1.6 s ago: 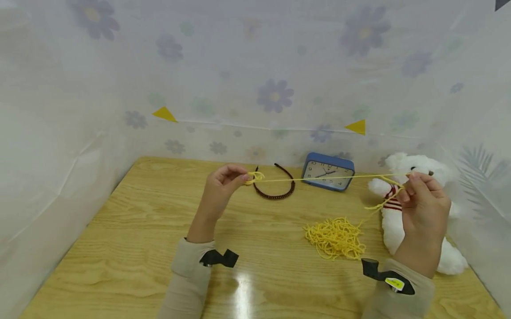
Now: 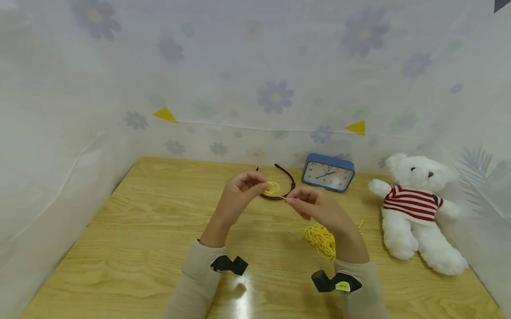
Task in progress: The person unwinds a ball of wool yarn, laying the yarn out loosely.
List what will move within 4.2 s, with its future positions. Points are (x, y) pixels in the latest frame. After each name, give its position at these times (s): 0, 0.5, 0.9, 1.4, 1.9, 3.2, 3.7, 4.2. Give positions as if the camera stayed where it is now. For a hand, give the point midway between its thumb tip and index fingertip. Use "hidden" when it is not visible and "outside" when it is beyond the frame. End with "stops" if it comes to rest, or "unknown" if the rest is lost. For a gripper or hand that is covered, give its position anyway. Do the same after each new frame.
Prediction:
yellow wool yarn: (272, 189) (268, 184) (268, 182) (257, 180) (263, 187) (278, 208) (282, 232) (276, 238)
left hand: (269, 183) (259, 179) (255, 178) (246, 174) (255, 178) (269, 204) (271, 231) (256, 236)
right hand: (291, 203) (341, 188) (368, 185) (403, 184) (373, 203) (300, 215) (302, 235) (303, 238)

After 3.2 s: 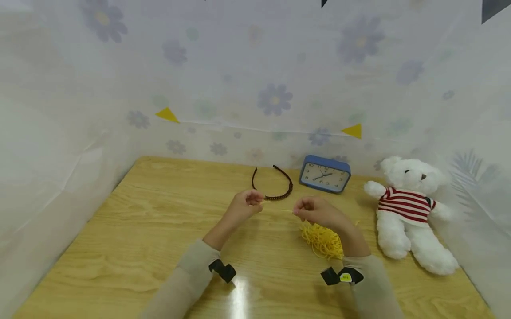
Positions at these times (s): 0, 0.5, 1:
yellow wool yarn: (275, 206) (279, 231) (273, 236)
left hand: (266, 203) (268, 230) (253, 234)
right hand: (297, 213) (299, 233) (300, 237)

